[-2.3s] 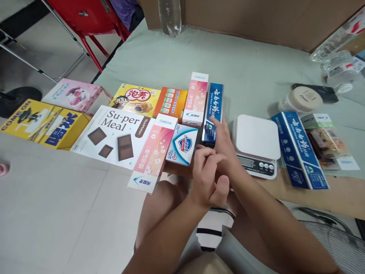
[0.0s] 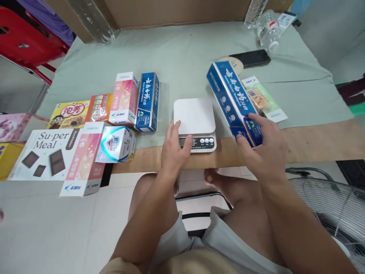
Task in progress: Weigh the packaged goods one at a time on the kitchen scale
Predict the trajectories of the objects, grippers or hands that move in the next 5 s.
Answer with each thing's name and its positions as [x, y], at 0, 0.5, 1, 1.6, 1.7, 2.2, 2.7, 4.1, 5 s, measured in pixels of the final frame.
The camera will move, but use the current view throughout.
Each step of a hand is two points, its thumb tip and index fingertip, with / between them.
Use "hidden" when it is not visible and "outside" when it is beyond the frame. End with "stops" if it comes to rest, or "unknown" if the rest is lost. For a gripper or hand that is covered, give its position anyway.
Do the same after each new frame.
blue toothpaste box: [234, 103] [205, 106] [194, 105] [159, 105] [166, 103] [162, 100] stops
clear-wrapped pastry: [258, 99] [258, 99] [258, 99] [258, 99] [258, 99] [258, 99] [258, 99] [257, 94] [203, 114]
left hand: [190, 135]/[181, 121] [219, 153]/[210, 123] [203, 161]/[192, 118] [160, 153]/[155, 130] [160, 151]/[160, 139] [163, 144]/[159, 132] [163, 144]/[159, 130] [223, 149]/[222, 148] [190, 159]/[186, 169]
right hand: [240, 134]/[245, 115] [210, 133]/[210, 119] [194, 148]/[192, 127] [167, 134]/[160, 122] [168, 133]/[160, 121] [164, 127]/[156, 120] [168, 128]/[158, 117] [251, 115]/[260, 100] [203, 126]/[204, 118]

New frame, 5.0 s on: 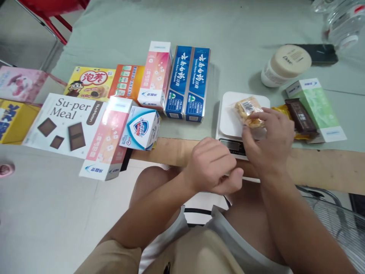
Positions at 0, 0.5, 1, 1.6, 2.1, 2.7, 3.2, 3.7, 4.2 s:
clear-wrapped pastry: [250, 112] [184, 133] [178, 127] stops
brown chocolate bar: [301, 117] [301, 117] [301, 117] [301, 117] [295, 120] [255, 121] [224, 142] [181, 149] [176, 147]
left hand: [239, 166]/[227, 176] [190, 162]/[186, 175] [189, 149]/[188, 153] [288, 161]/[274, 159] [295, 167]/[274, 170] [236, 141]/[232, 137] [229, 177]/[212, 190] [181, 177]/[171, 191] [239, 183]/[221, 194]
right hand: [246, 127]/[248, 117] [191, 143]/[183, 141] [195, 146]/[192, 145] [292, 135]/[303, 118] [289, 132]/[293, 126] [256, 139]/[258, 119] [224, 150]/[226, 138] [180, 157]/[182, 157] [243, 144]/[239, 147]

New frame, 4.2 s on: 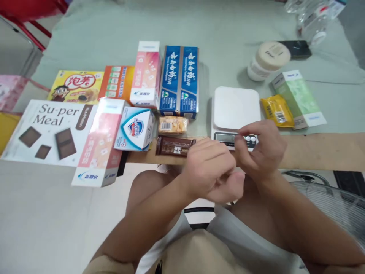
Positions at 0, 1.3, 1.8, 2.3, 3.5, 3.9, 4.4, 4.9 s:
yellow snack packet: [277, 111] [326, 101] [244, 106] [246, 108] [170, 124] [175, 123] stops
green and white box: [299, 98] [299, 98] [299, 98] [299, 98] [299, 98] [299, 98] [299, 98] [361, 81]
left hand: [240, 167]/[224, 182] [358, 154]/[338, 120] [250, 118]/[235, 107] [249, 124]/[236, 112] [185, 158]/[179, 173] [221, 165]/[210, 177] [360, 125]/[325, 114] outside/[332, 112]

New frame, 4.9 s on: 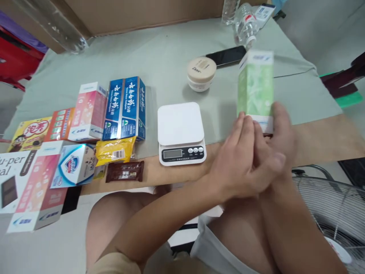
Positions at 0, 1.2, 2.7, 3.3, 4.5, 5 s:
green and white box: [256, 90] [154, 111] [76, 119] stops
white Super Meal box: [13, 179] [13, 179] [13, 179] [17, 189] hidden [208, 93]
left hand: [284, 151]/[252, 119] [141, 162]/[156, 130] outside outside/[1, 242] unknown
right hand: [248, 123]/[262, 101] [154, 149]/[160, 126] [21, 170]/[20, 155] [19, 174]/[32, 172] unknown

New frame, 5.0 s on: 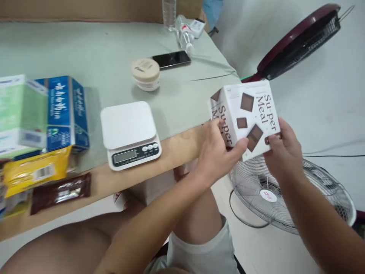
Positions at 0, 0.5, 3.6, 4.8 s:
white Super Meal box: [246, 120] [240, 84] [243, 88] [243, 88]
yellow COME ON box: hidden hidden [192, 222] [269, 115]
left hand: [248, 140]/[225, 124] [244, 97]/[235, 84] outside/[158, 178] [254, 102]/[254, 104]
right hand: [264, 134]/[266, 116] [257, 89]/[257, 82] [192, 273]/[199, 194] [244, 135]/[259, 125]

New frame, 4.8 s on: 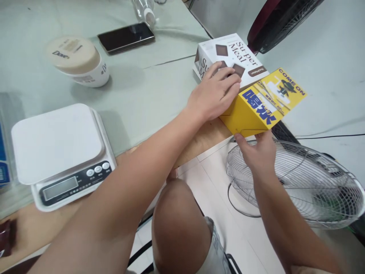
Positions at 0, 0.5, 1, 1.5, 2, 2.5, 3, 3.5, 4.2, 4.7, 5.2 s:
yellow cartoon puff snack box: hidden hidden hidden outside outside hidden hidden outside [17, 135] [185, 75] [198, 86]
left hand: [240, 87]/[242, 90] [235, 77]/[239, 86] unknown
right hand: [232, 132]/[251, 117] [226, 136]/[252, 115] [224, 201]/[231, 184] unknown

